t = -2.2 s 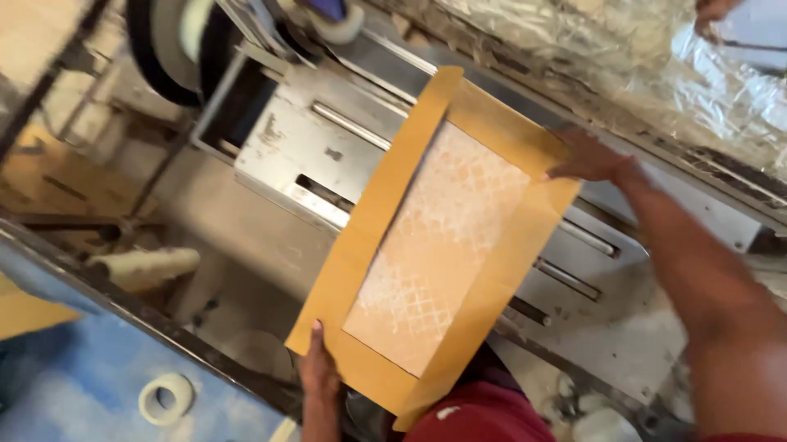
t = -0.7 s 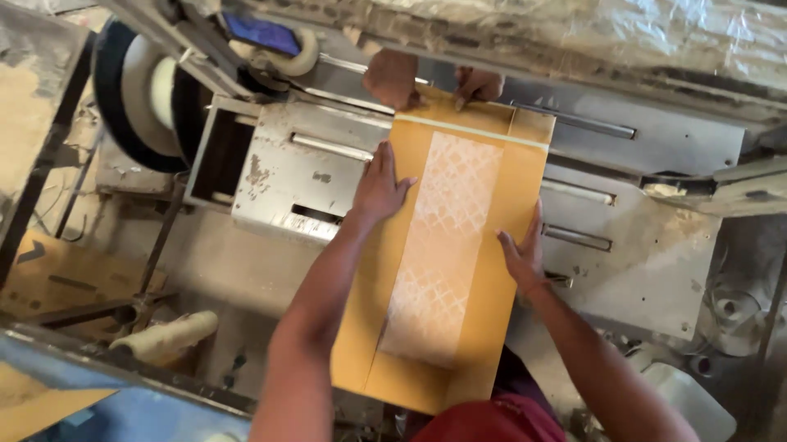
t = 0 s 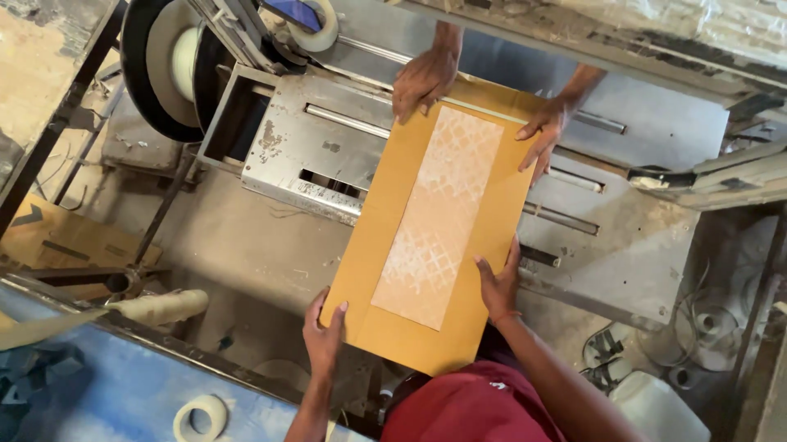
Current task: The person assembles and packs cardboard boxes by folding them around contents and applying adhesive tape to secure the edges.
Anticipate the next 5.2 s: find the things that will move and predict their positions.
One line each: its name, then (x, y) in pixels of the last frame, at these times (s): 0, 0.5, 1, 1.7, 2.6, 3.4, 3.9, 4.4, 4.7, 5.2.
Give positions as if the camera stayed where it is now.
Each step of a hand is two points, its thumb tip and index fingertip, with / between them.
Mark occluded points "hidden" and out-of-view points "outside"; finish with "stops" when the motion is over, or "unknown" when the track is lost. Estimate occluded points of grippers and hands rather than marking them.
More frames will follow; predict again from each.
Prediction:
yellow cardboard box with tiles: (438, 221) (475, 119) (469, 109) (442, 121) hidden hidden hidden hidden hidden hidden
left hand: (343, 303)/(328, 289) (394, 190)/(372, 168) (411, 223)/(386, 173) (385, 311)/(370, 290) (287, 427)/(295, 429) outside outside outside outside outside
right hand: (477, 255)/(513, 231) (509, 175)/(544, 148) (472, 244)/(499, 191) (454, 235)/(473, 188) (80, 350)/(38, 338) outside (139, 405)/(106, 414) outside outside outside

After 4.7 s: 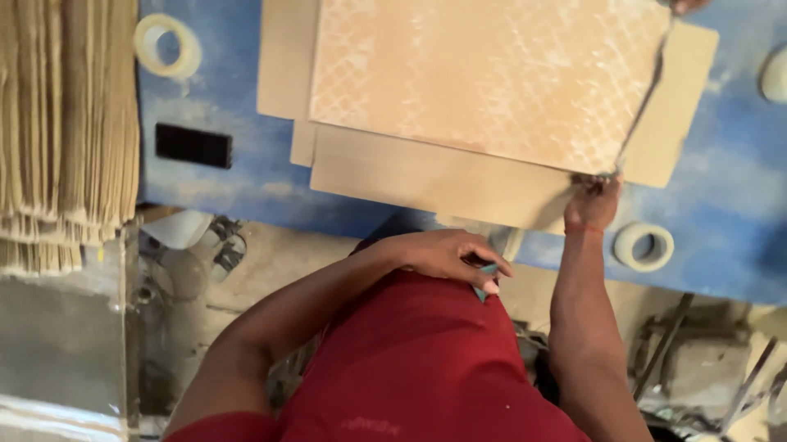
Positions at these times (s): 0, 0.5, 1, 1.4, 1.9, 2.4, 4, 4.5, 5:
yellow cardboard box with tiles: (480, 74) (480, 74) (489, 73) (483, 67) (475, 71) (467, 61) (476, 205) (490, 371) outside
dark green corner protector: (487, 280) (301, 113) (321, 118) hidden hidden hidden hidden hidden hidden
left hand: (495, 292)/(510, 275) (322, 108)/(304, 109) (320, 122)/(317, 120) (312, 116)/(310, 104) (362, 100)/(306, 107) (370, 109)/(311, 95) unknown
right hand: (623, 173)/(611, 176) (629, 172)/(617, 165) (628, 179)/(616, 177) (615, 174)/(619, 176) (590, 181)/(606, 162) (587, 203)/(579, 173) (517, 264)/(542, 256) outside outside

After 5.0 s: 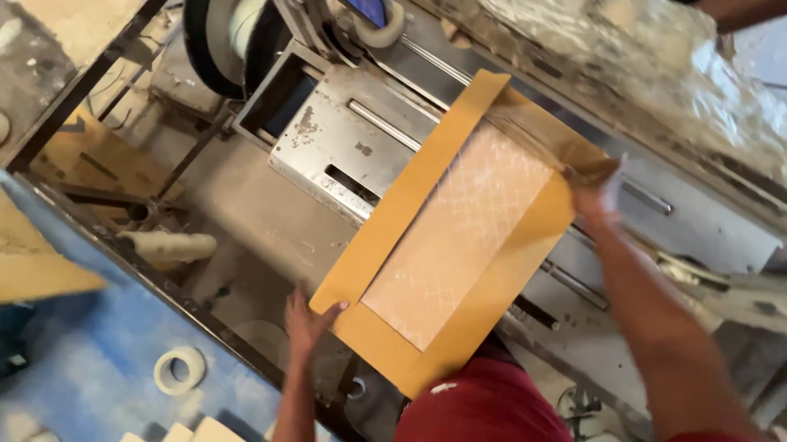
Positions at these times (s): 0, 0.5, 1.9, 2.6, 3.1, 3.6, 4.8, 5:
yellow cardboard box with tiles: (457, 236) (459, 232) (456, 241) (473, 198) (514, 143) (513, 117) hidden hidden
left hand: (337, 302)/(301, 284) (376, 291)/(357, 248) (369, 298)/(350, 260) (377, 257)/(376, 251) (432, 180)/(394, 167) (411, 186)/(387, 173) (218, 394)/(218, 390) (221, 410)/(230, 407)
right hand: (539, 187)/(568, 161) (511, 244)/(557, 234) (510, 239)/(550, 226) (522, 229)/(563, 215) (519, 215)/(571, 199) (480, 253)/(509, 211) (106, 330)/(103, 319) (47, 306)/(33, 292)

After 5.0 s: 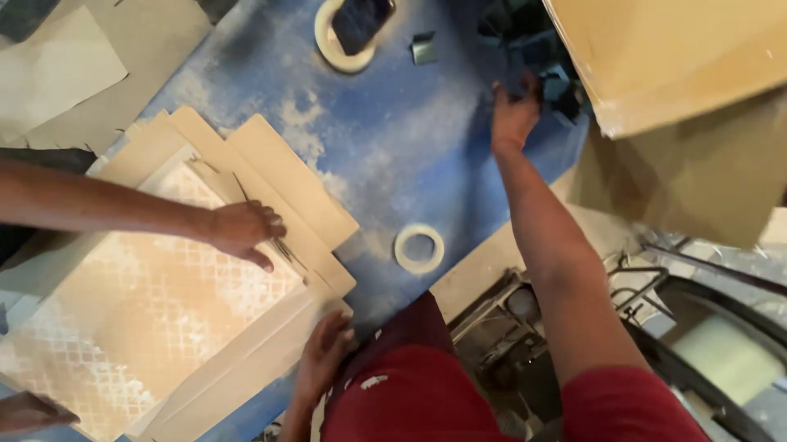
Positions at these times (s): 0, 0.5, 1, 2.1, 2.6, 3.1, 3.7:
yellow cardboard box with tiles: (154, 301) (154, 301) (154, 301) (154, 301) (154, 301) (176, 285) (162, 298)
dark green corner protector: hidden (358, 259) (279, 419) (135, 397) (142, 399) (138, 407) hidden
dark green corner protector: hidden (369, 254) (286, 394) (314, 305) (327, 248) (321, 254) hidden
left hand: (348, 334)/(340, 313) (359, 315)/(314, 273) (273, 404)/(291, 399) (135, 398)/(136, 389) (141, 407)/(143, 398) (135, 409)/(136, 405) (154, 367)/(118, 410)
right hand: (498, 82)/(523, 71) (376, 265)/(370, 242) (286, 406)/(287, 396) (324, 309)/(323, 306) (332, 249)/(330, 251) (312, 257)/(334, 246) (317, 273)/(300, 266)

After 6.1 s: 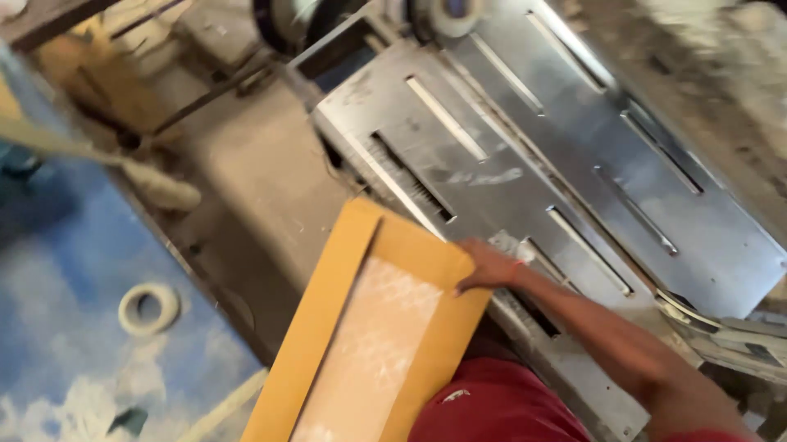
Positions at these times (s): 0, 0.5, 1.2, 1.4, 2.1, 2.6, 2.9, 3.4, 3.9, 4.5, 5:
yellow cardboard box with tiles: (366, 350) (465, 254) (476, 254) (474, 258) (470, 259) (466, 256) (533, 201) (548, 180) hidden hidden hidden
left hand: (249, 418)/(269, 411) (327, 286)/(326, 287) (422, 242)/(406, 198) (423, 243)/(407, 198) (419, 249)/(402, 208) (346, 283)/(309, 278) (421, 221)/(369, 213) (423, 229)/(393, 215) (340, 334)/(325, 329) (228, 346)/(229, 350) (227, 339)/(233, 348)
right hand: (455, 295)/(445, 251) (570, 226)/(586, 187) (516, 278)/(563, 275) (516, 279)/(565, 277) (516, 274)/(562, 271) (518, 270)/(557, 268) (554, 235)/(590, 234) (542, 249)/(582, 248) unknown

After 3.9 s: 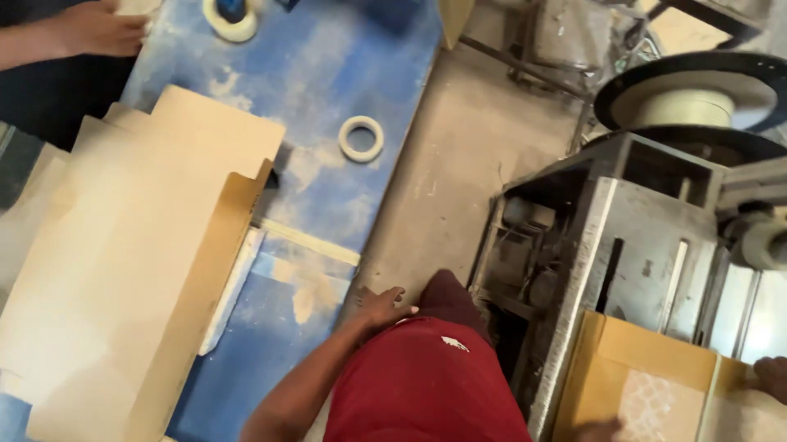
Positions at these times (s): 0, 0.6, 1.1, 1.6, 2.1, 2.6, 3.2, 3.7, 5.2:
dark green corner protector: hidden hidden hidden (354, 84) (343, 52) (334, 86) stops
dark green corner protector: hidden hidden hidden (342, 57) (362, 12) (344, 97) (273, 331) (222, 367) (186, 410)
dark green corner protector: hidden hidden hidden (342, 47) outside (345, 81) (324, 320) (284, 211) (267, 152)
left hand: (415, 311)/(402, 290) (364, 230)/(351, 227) (363, 223)/(350, 227) (312, 47)/(332, 65) (319, 18)/(332, 39) (320, 86)/(345, 93) (271, 345)/(280, 340) (228, 363)/(223, 362) (183, 415)/(182, 413)

